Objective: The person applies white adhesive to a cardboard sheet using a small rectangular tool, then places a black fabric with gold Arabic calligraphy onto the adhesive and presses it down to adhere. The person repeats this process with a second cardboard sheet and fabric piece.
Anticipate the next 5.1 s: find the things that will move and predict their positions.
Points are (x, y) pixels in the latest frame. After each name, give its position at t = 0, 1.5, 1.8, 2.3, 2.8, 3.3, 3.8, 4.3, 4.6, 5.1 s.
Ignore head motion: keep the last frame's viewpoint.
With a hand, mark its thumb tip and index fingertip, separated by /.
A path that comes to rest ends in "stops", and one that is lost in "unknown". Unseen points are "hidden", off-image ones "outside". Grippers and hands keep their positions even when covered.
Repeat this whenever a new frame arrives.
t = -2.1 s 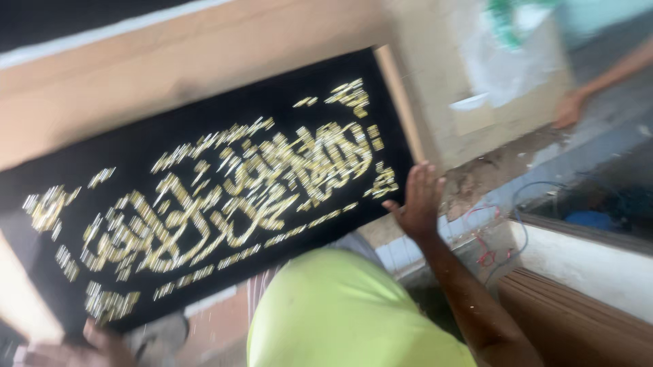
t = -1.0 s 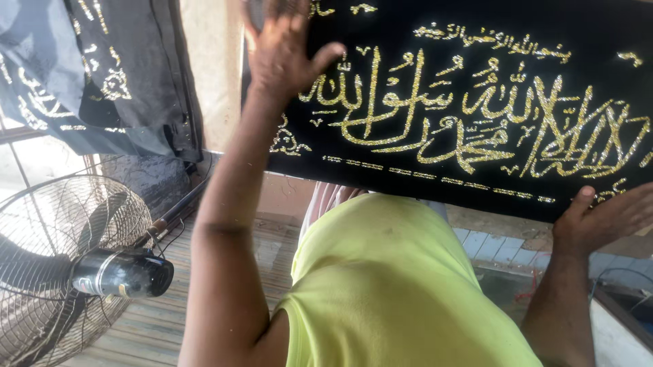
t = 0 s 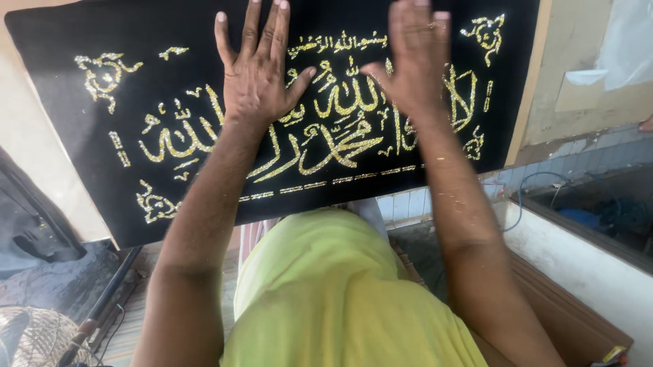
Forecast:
black fabric panel with gold calligraphy: (291, 112) (326, 135) (326, 135) (326, 135) (303, 129) (315, 129) (290, 88) outside outside outside
left hand: (316, 66)/(280, 3) (351, 189)/(314, 148) (344, 182)/(316, 150) (349, 190)/(319, 151) (262, 214)/(251, 211) (319, 224)/(304, 207) (318, 197)/(295, 176) outside outside outside
right hand: (365, 66)/(403, 4) (361, 198)/(360, 138) (424, 191)/(442, 138) (454, 159)/(502, 119) (483, 166)/(498, 155) (518, 164)/(521, 153) (579, 134)/(574, 116) (448, 106)/(460, 77) (409, 131)/(435, 96) (407, 124)/(433, 90)

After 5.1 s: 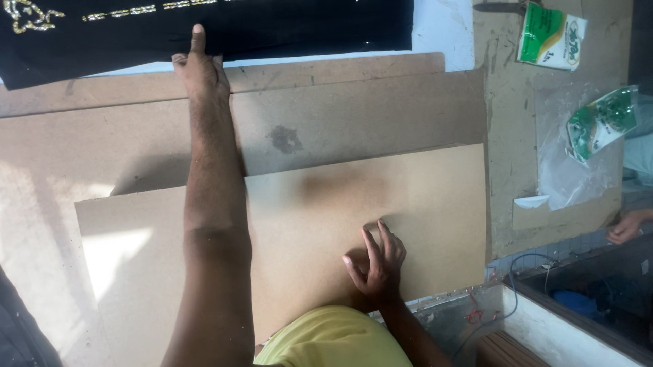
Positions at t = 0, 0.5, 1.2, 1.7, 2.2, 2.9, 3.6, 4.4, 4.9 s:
black fabric panel with gold calligraphy: (209, 22) (225, 8) (206, 11) outside outside outside outside hidden hidden
large tan cardboard sheet: (291, 255) (291, 255) (291, 255) (291, 255) (314, 216) (319, 209) stops
small rectangular glue spreader: (532, 213) (532, 213) (532, 213) (532, 213) (532, 213) (571, 184) outside outside outside
green and clear glue pouch: (601, 122) (601, 122) (601, 122) (601, 122) (601, 122) (601, 122) (601, 122) outside outside
left hand: (197, 28)/(186, 34) outside (204, 22)/(187, 39) (192, 28)/(183, 32) (384, 146)/(359, 132) (430, 171)/(408, 157) outside outside/(634, 84) outside/(646, 81)
right hand: (347, 258)/(366, 228) (344, 253)/(364, 224) (345, 245)/(366, 217) (349, 238)/(368, 209) (473, 220)/(483, 209) (552, 191)/(561, 186) outside (638, 130)/(638, 121) outside

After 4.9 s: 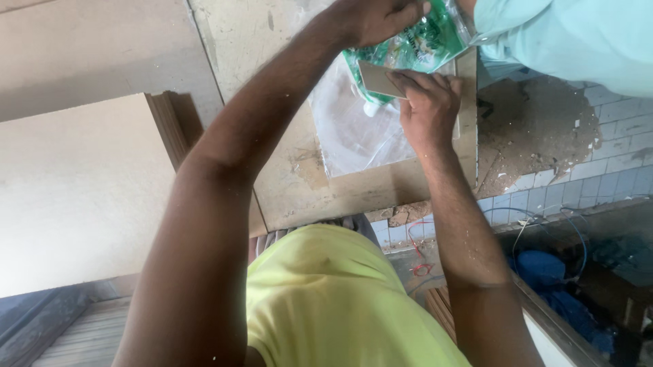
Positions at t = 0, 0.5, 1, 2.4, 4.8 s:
small rectangular glue spreader: (383, 81) (356, 83) (353, 94) (144, 279) outside
green and clear glue pouch: (413, 46) (410, 31) (401, 34) hidden hidden
left hand: (421, 11)/(407, 17) (404, 59)/(374, 27) (398, 57)/(368, 28) (9, 248)/outside unknown
right hand: (397, 87)/(389, 74) (372, 70)/(371, 74) (375, 98)/(365, 88) (174, 287)/(149, 282) outside

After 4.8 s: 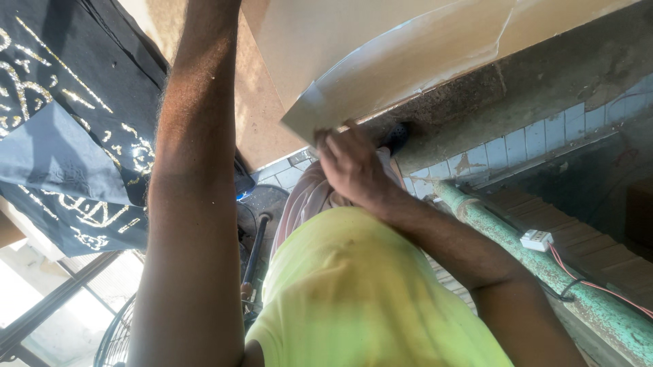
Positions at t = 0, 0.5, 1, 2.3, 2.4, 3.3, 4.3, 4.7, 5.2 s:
large tan cardboard sheet: hidden hidden (449, 36) (456, 40) (456, 40) (524, 34) (369, 48) (366, 53) (374, 57)
small rectangular glue spreader: (311, 115) (396, 138) (586, 54) (548, 3) (531, 8) (550, 117) outside outside outside
right hand: (323, 144)/(321, 135) (415, 149)/(407, 136) (586, 74)/(586, 61) (528, 27)/(525, 26) (514, 29)/(512, 27) (560, 139)/(544, 126) outside outside (627, 28)/(628, 19)

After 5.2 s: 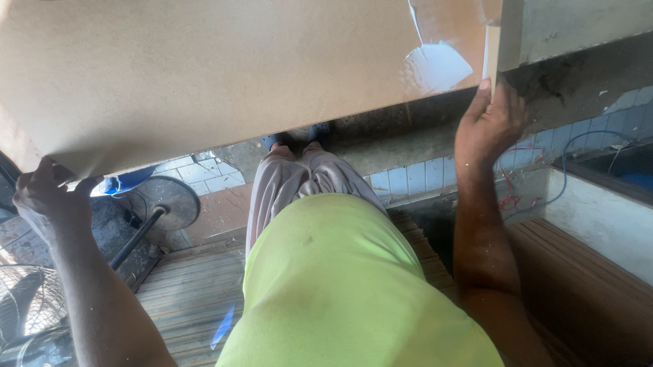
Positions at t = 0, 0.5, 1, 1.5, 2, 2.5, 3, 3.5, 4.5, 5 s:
large tan cardboard sheet: (255, 61) (248, 81) (243, 92) (231, 102) (220, 112) (203, 115) (184, 121) (189, 131) (137, 175) (127, 169)
small rectangular glue spreader: (492, 59) (443, 26) (424, 9) outside (268, 29) (231, 29) (148, 115) (191, 156) (57, 218) (3, 241)
left hand: (94, 181)/(71, 181) (95, 190)/(72, 191) (94, 194)/(72, 193) (92, 203)/(69, 207) (91, 208)/(64, 214) (94, 213)/(49, 208) (90, 215)/(37, 207) (81, 214)/(23, 207) outside outside
right hand: (467, 97)/(468, 88) (426, 60)/(423, 56) (410, 26)/(404, 20) outside (264, 44)/(259, 41) (227, 41)/(222, 38) (170, 150)/(170, 146) (206, 186)/(197, 175) (70, 251)/(68, 243) (27, 259)/(21, 254)

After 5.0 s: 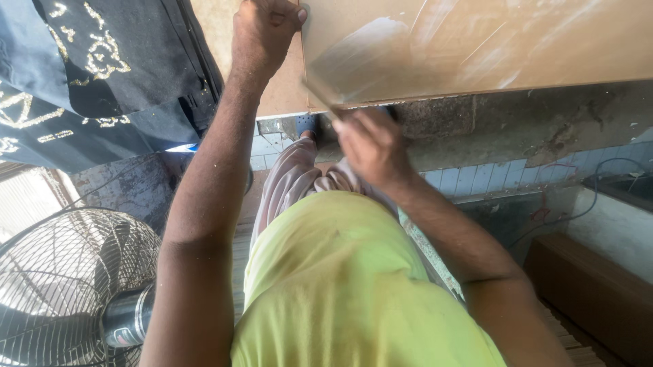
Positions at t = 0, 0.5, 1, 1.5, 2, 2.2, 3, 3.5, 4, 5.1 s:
large tan cardboard sheet: (480, 46) (490, 45) (514, 46) (515, 46) (485, 51) (483, 51) (539, 37) (524, 3) outside outside
small rectangular glue spreader: (324, 99) (357, 25) (348, 110) (373, 117) (349, 132) (339, 139) (529, 119) outside outside outside
left hand: (302, 12)/(297, 15) (302, 12)/(296, 17) (317, 8)/(307, 10) (319, 14)/(311, 17) (314, 14)/(308, 18) (317, 13)/(311, 19) outside outside outside (476, 80)/(472, 85)
right hand: (338, 125)/(337, 117) (376, 39)/(375, 36) (388, 127)/(386, 119) (414, 128)/(414, 126) unknown

